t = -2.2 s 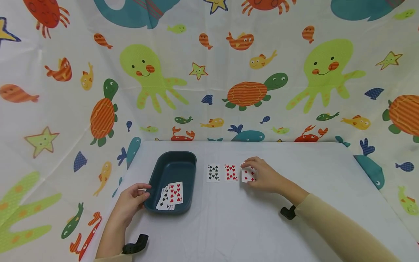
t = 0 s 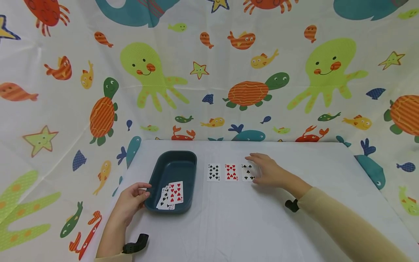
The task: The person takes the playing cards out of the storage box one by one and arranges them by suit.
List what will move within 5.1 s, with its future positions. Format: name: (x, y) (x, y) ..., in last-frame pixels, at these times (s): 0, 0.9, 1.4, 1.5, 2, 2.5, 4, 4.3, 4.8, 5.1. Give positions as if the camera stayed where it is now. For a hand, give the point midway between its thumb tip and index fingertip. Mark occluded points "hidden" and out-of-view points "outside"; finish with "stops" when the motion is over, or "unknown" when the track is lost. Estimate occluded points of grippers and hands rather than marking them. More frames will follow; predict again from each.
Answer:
nine of hearts card: (176, 192) (176, 192) (176, 192) (176, 192) (176, 192) (172, 196) (170, 194) (169, 191) (173, 185) (179, 183)
right hand: (245, 170) (195, 173) (174, 180) (171, 182) (159, 190) (162, 193) (163, 192) (162, 190) (165, 185) (171, 184)

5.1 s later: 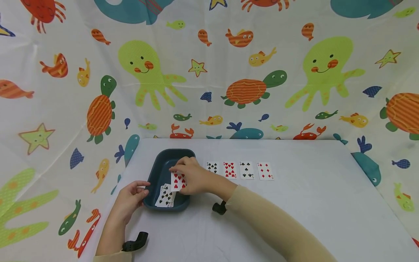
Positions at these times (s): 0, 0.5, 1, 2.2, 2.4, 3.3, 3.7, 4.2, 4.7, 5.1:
nine of hearts card: (177, 181) (201, 182) (217, 190) (230, 197) (230, 197) stops
right hand: (170, 182) (193, 181) (209, 189) (223, 197) (221, 194) (185, 185) (164, 189) (157, 193) (156, 197) (157, 197)

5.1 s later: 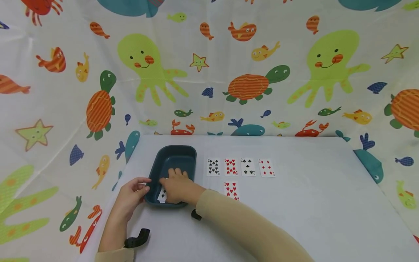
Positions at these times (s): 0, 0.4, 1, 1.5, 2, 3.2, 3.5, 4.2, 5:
nine of spades card: (163, 194) (161, 189) (163, 184) (173, 180) (189, 177) (211, 192) (211, 193) (211, 185) (211, 185)
right hand: (158, 193) (156, 190) (155, 185) (166, 180) (182, 176) (205, 193) (205, 193) (202, 191) (178, 182)

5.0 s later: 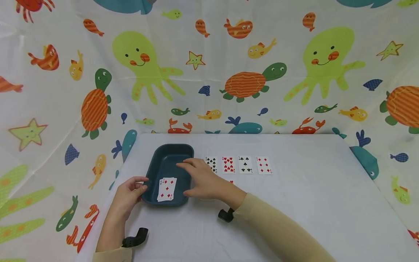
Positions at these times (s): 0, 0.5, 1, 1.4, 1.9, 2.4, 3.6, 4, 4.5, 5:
five of diamonds card: (167, 188) (167, 188) (161, 191) (162, 192) (161, 192) (161, 189) (165, 185) (177, 183) (202, 183) (227, 186)
right hand: (175, 180) (155, 183) (153, 188) (156, 190) (157, 189) (156, 186) (158, 184) (170, 183) (195, 184) (222, 186)

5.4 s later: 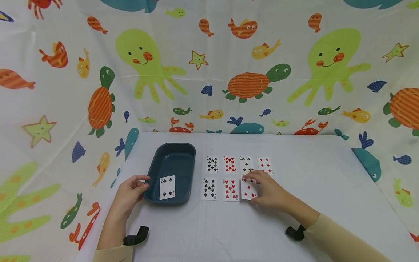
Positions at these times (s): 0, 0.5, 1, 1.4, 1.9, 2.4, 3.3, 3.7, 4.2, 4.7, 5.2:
five of diamonds card: (249, 189) (266, 190) (271, 191) (270, 190) stops
right hand: (243, 190) (261, 191) (268, 192) (266, 189) (246, 184) (204, 181) (160, 184) (158, 187) (159, 190) (156, 186) (158, 181)

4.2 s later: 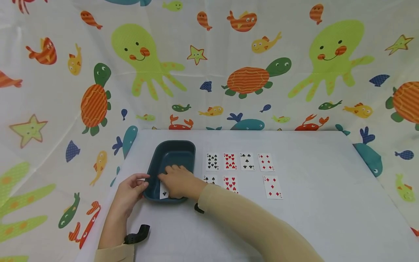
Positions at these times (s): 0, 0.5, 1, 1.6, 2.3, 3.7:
four of clubs card: (164, 189) (163, 185) (164, 179) (188, 177) (227, 181) (251, 187)
right hand: (159, 188) (156, 184) (157, 179) (180, 177) (220, 181) (244, 189)

